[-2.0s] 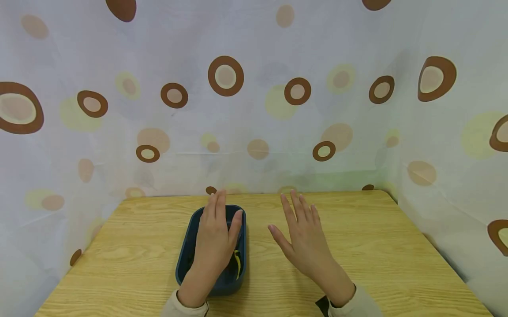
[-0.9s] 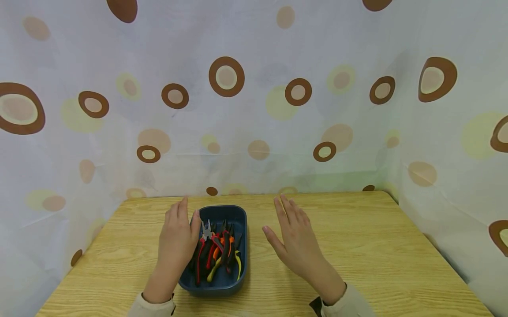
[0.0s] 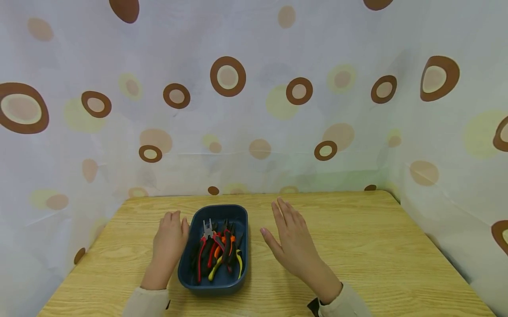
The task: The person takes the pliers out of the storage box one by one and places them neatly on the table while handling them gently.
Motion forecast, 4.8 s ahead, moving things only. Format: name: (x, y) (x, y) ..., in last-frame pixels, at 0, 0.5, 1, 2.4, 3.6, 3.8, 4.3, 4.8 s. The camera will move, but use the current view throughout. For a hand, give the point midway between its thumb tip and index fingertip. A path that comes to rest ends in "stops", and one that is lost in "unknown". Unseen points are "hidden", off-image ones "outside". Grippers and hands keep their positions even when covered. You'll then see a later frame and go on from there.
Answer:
left hand: (191, 214) (192, 222) (195, 227) (198, 233) stops
right hand: (273, 215) (271, 216) (269, 216) (254, 217) (208, 238) (203, 244) (205, 254) (203, 257)

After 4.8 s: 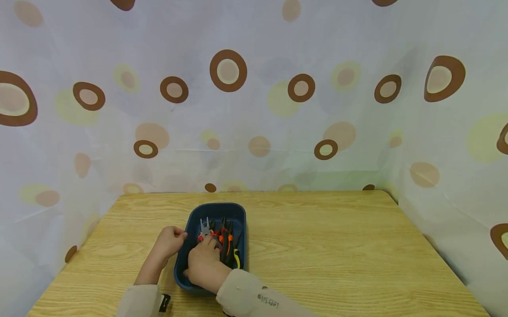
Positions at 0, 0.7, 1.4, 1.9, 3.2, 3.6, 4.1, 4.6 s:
right hand: (200, 257) (206, 246) (206, 247) (207, 249) (204, 252) (205, 244) (206, 247) (206, 239)

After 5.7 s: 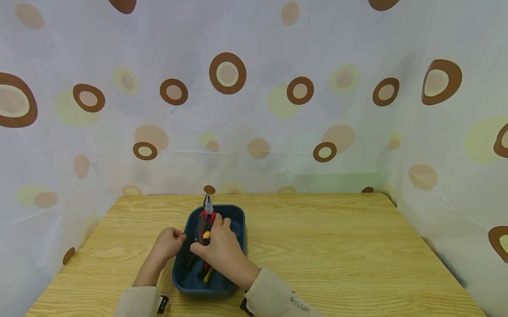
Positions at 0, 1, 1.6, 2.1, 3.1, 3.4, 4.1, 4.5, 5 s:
red and black pliers with shiny silver jaws: (206, 221) (229, 212) (240, 211) (247, 216) (255, 226) (257, 227) (262, 231) (261, 235) (260, 238)
right hand: (213, 224) (235, 215) (245, 214) (251, 218) (258, 228) (260, 227) (263, 231) (262, 237) (261, 239)

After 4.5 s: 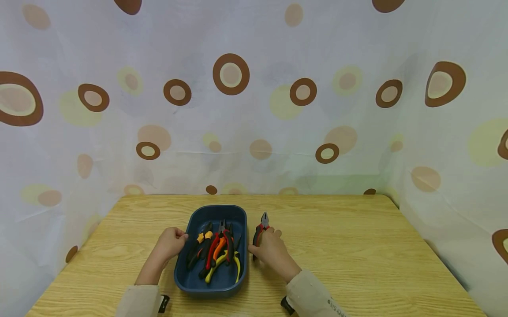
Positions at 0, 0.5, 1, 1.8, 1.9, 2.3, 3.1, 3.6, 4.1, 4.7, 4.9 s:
right hand: (264, 237) (263, 239) (261, 245) (260, 247) (260, 246) (260, 246) (262, 248) (263, 246) (263, 246) (247, 230) (238, 234)

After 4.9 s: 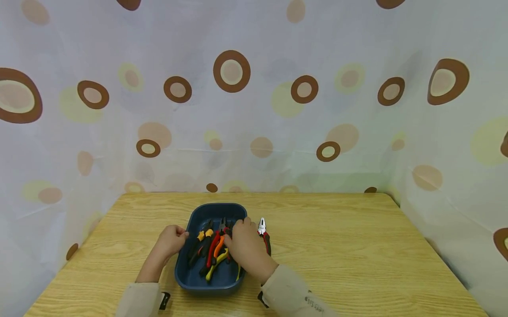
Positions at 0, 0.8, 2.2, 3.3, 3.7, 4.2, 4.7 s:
red and black pliers with dark grey jaws: (221, 240) (221, 240) (221, 241) (220, 238) (221, 233) (225, 227) (233, 219)
right hand: (238, 233) (221, 246) (218, 245) (217, 244) (221, 242) (228, 236) (238, 229)

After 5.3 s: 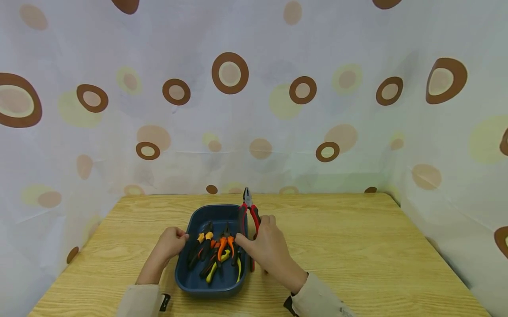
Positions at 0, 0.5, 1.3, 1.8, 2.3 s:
red and black pliers with dark grey jaws: (249, 215) (266, 212) (282, 221) (285, 227) (286, 235)
right hand: (254, 226) (271, 223) (286, 231) (289, 238) (291, 243)

